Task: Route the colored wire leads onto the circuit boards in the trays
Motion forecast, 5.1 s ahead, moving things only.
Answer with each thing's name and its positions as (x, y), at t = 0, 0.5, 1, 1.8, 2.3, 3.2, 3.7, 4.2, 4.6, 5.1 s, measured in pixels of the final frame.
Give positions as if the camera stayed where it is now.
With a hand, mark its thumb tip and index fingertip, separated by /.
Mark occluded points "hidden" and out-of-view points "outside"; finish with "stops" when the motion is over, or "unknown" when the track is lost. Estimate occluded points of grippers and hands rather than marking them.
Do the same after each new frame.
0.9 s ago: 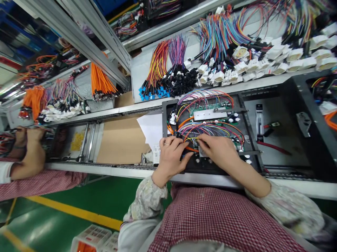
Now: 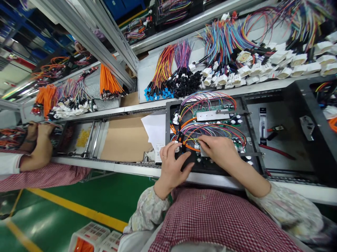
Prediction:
black tray with circuit boards: (212, 132) (197, 141) (130, 140) (115, 136) stops
black tray with circuit boards: (322, 125) hidden hidden outside (271, 137) (239, 135) (228, 132) stops
wire harness with blue connector: (183, 144) (169, 141) hidden hidden hidden (105, 145) stops
thin wire harness with white connector: hidden hidden hidden hidden outside (277, 154) (210, 156) (202, 135) (196, 136) (197, 135)
left hand: (191, 162)/(190, 154) (165, 165)/(169, 152) (122, 154)/(109, 149) outside/(319, 167) (231, 164)/(234, 158) (222, 170)/(237, 158) (215, 155)/(223, 150) (206, 133)/(209, 130) (198, 131)/(204, 127) (198, 131)/(203, 127)

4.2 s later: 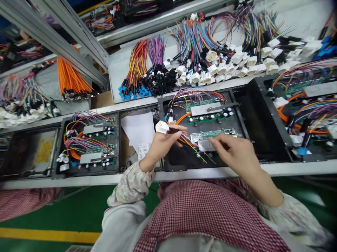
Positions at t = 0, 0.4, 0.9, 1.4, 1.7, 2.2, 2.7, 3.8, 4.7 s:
thin wire harness with white connector: (181, 135) (176, 136) (176, 135) (176, 134) stops
left hand: (184, 133)/(187, 129) (177, 132)/(182, 127) (177, 131)/(181, 127) (176, 131)/(179, 126) (175, 130)/(178, 122) (176, 130)/(178, 125) (176, 132)/(180, 125) (177, 130)/(180, 126) (176, 131)/(181, 127)
right hand: (209, 141)/(210, 147) (197, 138)/(196, 139) (196, 139)/(195, 140) (197, 139)/(196, 136) (198, 137)/(198, 135) (210, 134)/(208, 134) (207, 134)/(206, 136) (227, 147)/(225, 137) (197, 137)/(196, 138)

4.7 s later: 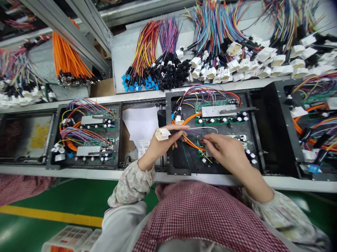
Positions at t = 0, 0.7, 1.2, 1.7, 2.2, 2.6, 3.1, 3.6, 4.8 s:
left hand: (186, 133)/(191, 129) (183, 131)/(187, 127) (183, 131)/(189, 127) (183, 131)/(188, 127) (183, 131)/(188, 127) (184, 131)/(187, 127) (186, 134)/(189, 131) (185, 133)/(186, 131) (180, 137)/(182, 137)
right hand: (206, 141)/(204, 141) (207, 147)/(206, 148) (205, 142)/(202, 143) (205, 140)/(204, 139) (204, 141)/(203, 142) (206, 146)/(206, 147) (206, 139)/(203, 138) (204, 140)/(202, 140) (202, 143)/(200, 142)

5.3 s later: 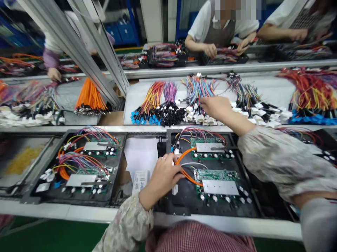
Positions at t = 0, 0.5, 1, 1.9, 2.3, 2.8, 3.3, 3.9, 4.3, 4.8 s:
thin wire harness with white connector: (184, 167) (184, 168) (196, 180) hidden hidden hidden hidden hidden hidden hidden
multicolored wire harness with large white connector: (202, 104) (204, 77) (254, 207) (195, 168) (193, 170) (193, 169) stops
left hand: (184, 176)/(183, 173) (185, 168)/(179, 174) (223, 218)/(223, 184) (202, 166)/(203, 164) (201, 171)/(202, 167) (199, 168)/(201, 165) (197, 167)/(200, 165) stops
right hand: (204, 104)/(203, 102) (203, 78)/(198, 79) (251, 212)/(237, 206) (222, 178)/(217, 180) (207, 172)/(204, 172) (207, 173)/(202, 171) (206, 171)/(204, 170) (210, 175)/(208, 171) (208, 172)/(206, 171) (207, 172)/(203, 170)

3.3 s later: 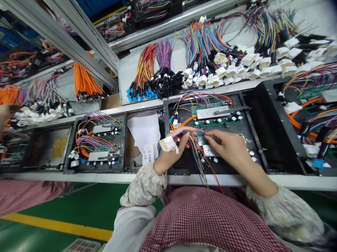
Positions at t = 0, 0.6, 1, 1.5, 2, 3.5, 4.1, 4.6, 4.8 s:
left hand: (191, 133)/(195, 132) (190, 133)/(194, 131) (191, 132)/(194, 130) (191, 132)/(195, 130) (191, 132)/(194, 129) (193, 131)/(196, 128) (193, 131)/(197, 128) (198, 131)/(201, 127) (198, 131)/(201, 128)
right hand: (206, 137)/(204, 137) (208, 140)/(207, 137) (208, 138)/(206, 138) (207, 138)/(203, 137) (210, 141)/(211, 140) (212, 138)/(208, 139) (215, 143)/(214, 141) (223, 136)/(220, 135) (222, 136)/(218, 135)

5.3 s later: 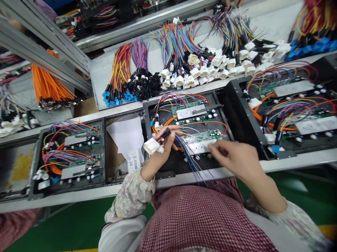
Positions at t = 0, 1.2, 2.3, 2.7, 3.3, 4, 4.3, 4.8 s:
right hand: (210, 146)/(215, 153) (212, 136)/(208, 135) (206, 134)/(204, 133) (208, 134)/(205, 132) (206, 131)/(204, 130) (206, 132)/(207, 135) (209, 136)/(211, 131) (207, 136)/(204, 135)

